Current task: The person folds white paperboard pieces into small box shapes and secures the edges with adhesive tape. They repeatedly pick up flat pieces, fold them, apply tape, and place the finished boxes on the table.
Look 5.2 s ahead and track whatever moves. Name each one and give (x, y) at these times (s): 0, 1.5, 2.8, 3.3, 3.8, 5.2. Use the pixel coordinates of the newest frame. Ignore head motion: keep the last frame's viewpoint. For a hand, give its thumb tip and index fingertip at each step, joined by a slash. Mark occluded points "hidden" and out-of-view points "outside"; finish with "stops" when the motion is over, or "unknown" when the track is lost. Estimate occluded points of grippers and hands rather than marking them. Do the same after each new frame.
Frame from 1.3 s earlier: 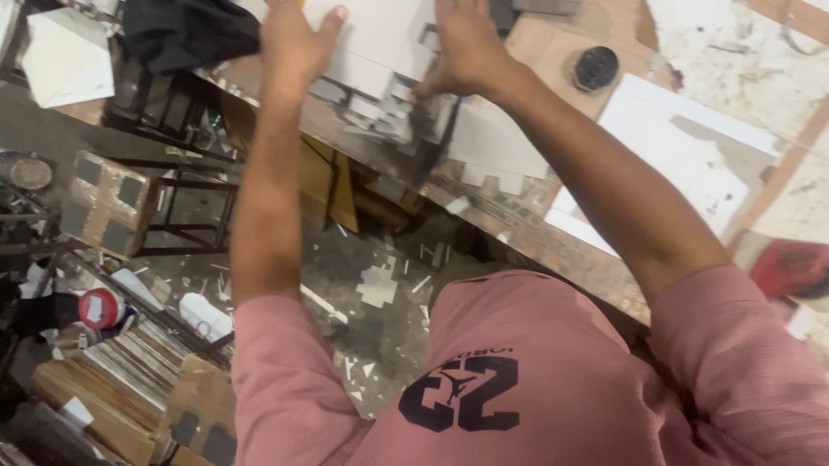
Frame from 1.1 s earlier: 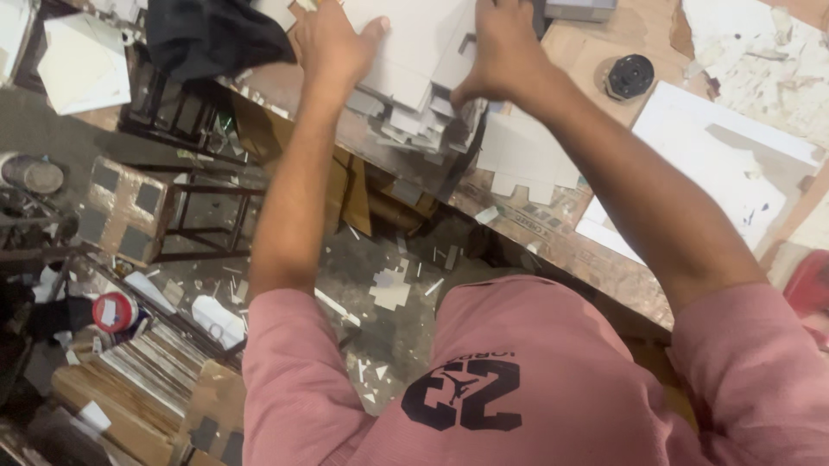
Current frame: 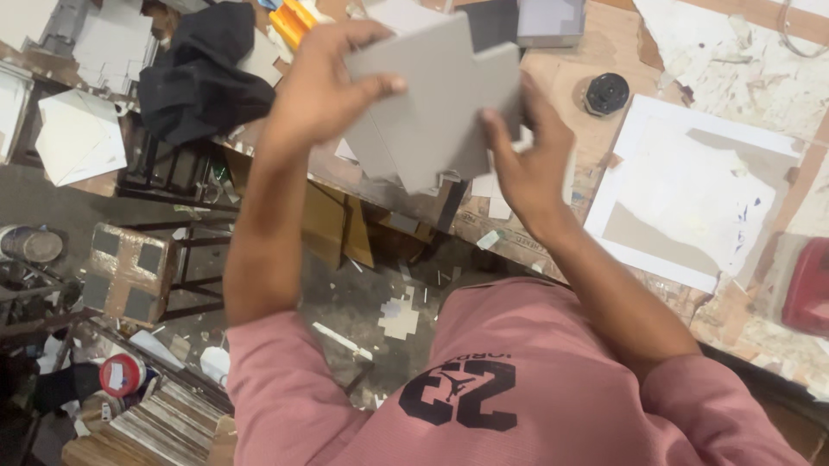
white paperboard box blank: hidden hidden (390, 102) (412, 108) (546, 138) (652, 271)
bunch of flat paperboard blanks: (434, 104) (411, 94) hidden (369, 123) stops
left hand: (398, 91)/(386, 57) (419, 177)/(399, 126) (333, 99)/(319, 74) (324, 134)/(319, 120) (432, 367)/(432, 363) (479, 452)/(469, 462)
right hand: (486, 117)/(538, 68) (458, 73)/(477, 60) (433, 82)/(436, 49) (458, 113)/(471, 45) (576, 124)/(595, 65) (681, 297)/(727, 262)

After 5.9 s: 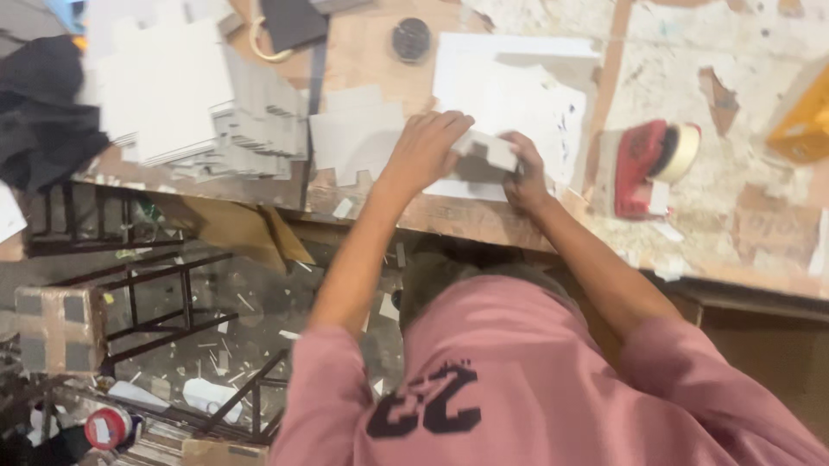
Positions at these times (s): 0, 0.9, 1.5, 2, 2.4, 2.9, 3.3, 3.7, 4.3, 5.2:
white paperboard box blank: (482, 155) (516, 121) (502, 120) (515, 124) (515, 126) (515, 123) (525, 121) (530, 121) stops
left hand: (462, 152)/(472, 114) (506, 115)/(503, 79) (485, 127)/(492, 64) (512, 136)/(538, 94) (520, 144)/(534, 99) (522, 142)/(533, 99) (527, 141)/(535, 102) stops
right hand: (509, 166)/(514, 146) (535, 148)/(544, 105) (529, 146)/(528, 113) (526, 142)/(539, 102) (516, 142)/(532, 106) (512, 138)/(527, 105) (578, 151)/(600, 124) (674, 171)/(675, 184) (676, 194)/(699, 197) (664, 191)/(674, 189)

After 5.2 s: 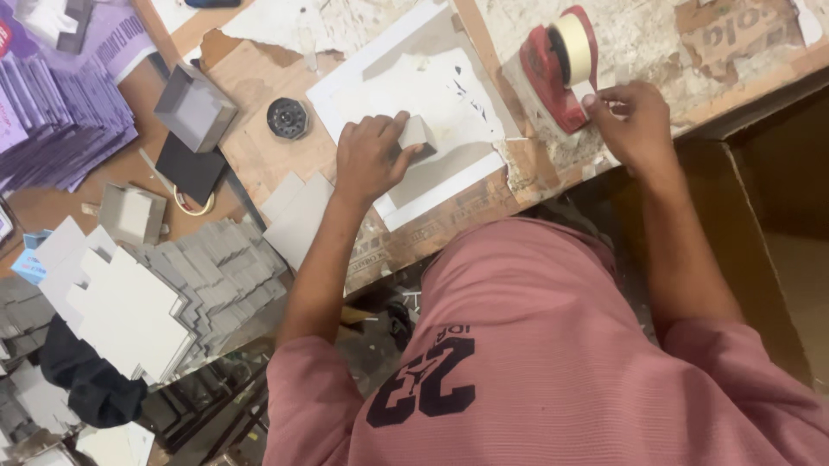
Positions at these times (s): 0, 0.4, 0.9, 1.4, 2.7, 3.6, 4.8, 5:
white paperboard box blank: (413, 136) (412, 142) (412, 147) (409, 146) (417, 147) (421, 150) (457, 150) (455, 153)
strip of adhesive tape: hidden (591, 104) (665, 149) (625, 84) (432, 122) (428, 126) hidden hidden
left hand: (421, 154)/(405, 119) (419, 155)/(403, 120) (417, 154)/(402, 121) (419, 158)/(402, 124) (425, 160)/(409, 127) (425, 166)/(411, 131) (440, 116)/(423, 118) (439, 113)/(425, 119)
right hand: (589, 112)/(600, 102) (601, 114)/(594, 118) (662, 139)/(665, 141) (601, 88)/(612, 63) (432, 129)/(446, 130) (435, 131)/(446, 124) (463, 183)/(460, 165) (477, 180)/(465, 163)

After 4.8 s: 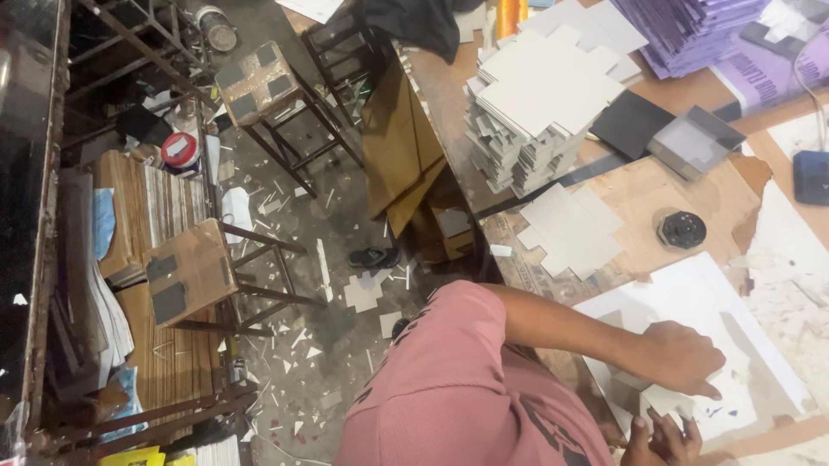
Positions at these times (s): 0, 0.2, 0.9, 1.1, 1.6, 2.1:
white paperboard box blank: (667, 401) (666, 400) (685, 413) (689, 424) stops
left hand: (715, 398)/(698, 371) (722, 400)/(700, 374) (662, 423)/(676, 402) (665, 437)/(682, 414) (667, 439)/(692, 417) (669, 439)/(693, 412)
right hand: (637, 405)/(655, 405) (626, 410)/(648, 403) (693, 424)/(690, 420) (706, 420)/(704, 417) (726, 421)/(728, 419) (736, 421)/(741, 418)

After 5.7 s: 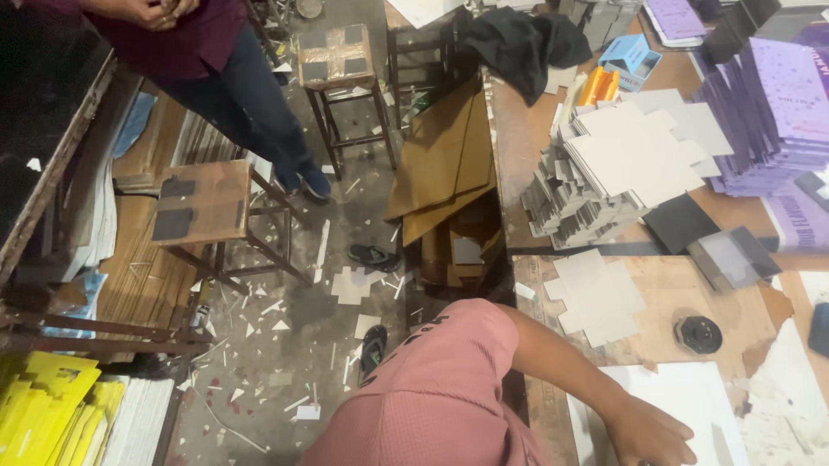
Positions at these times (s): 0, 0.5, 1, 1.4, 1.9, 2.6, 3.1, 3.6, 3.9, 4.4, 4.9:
white paperboard box blank: hidden hidden (644, 462) (621, 443) (606, 410) (609, 419) (606, 419) (632, 409) (626, 401) (623, 419) (629, 423)
left hand: outside outside/(644, 458) outside (597, 449)/(633, 441) (599, 424)/(631, 413) (601, 433)/(637, 420) (596, 434)/(632, 422) (590, 419)/(603, 431) (607, 418)/(634, 414) (607, 421)/(635, 423) (610, 423)/(641, 427)

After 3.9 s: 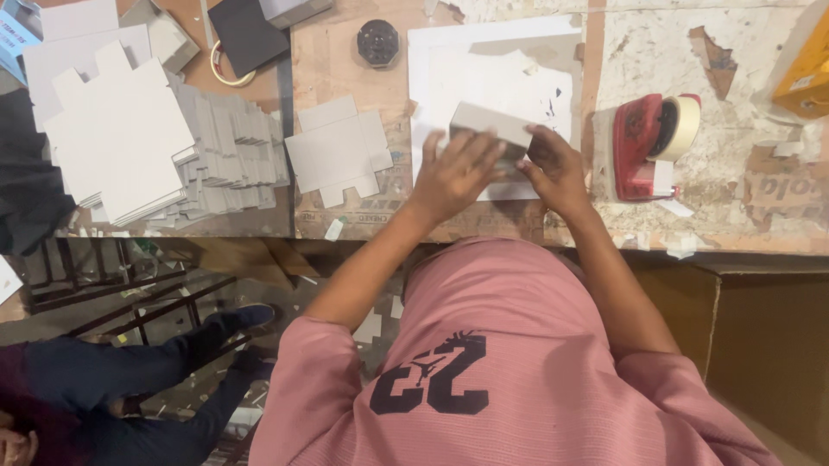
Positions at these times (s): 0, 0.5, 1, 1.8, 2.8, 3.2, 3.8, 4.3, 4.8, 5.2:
white paperboard box blank: (492, 136) (508, 148) (512, 145) (509, 151) (513, 142) (507, 143) (508, 148) (508, 149) (508, 149) (499, 175)
strip of adhesive tape: hidden hidden (670, 171) (666, 173) (646, 230) (572, 186) (527, 147) (519, 149) hidden hidden
left hand: (502, 172)/(501, 145) (508, 167)/(515, 137) (510, 166)/(518, 135) (509, 169)/(515, 139) (511, 166)/(517, 135) (507, 164)/(512, 133) (506, 166)/(514, 135) (505, 168)/(514, 137) (505, 166)/(511, 136) (508, 146)/(474, 88)
right hand: (519, 162)/(531, 125) (606, 162)/(614, 151) (673, 182)/(662, 185) (672, 172)/(731, 151) (656, 224)/(705, 210) (580, 190)/(622, 158) (535, 144)/(553, 105) (517, 153)/(541, 104) (515, 150)/(530, 116) (523, 191)/(543, 146)

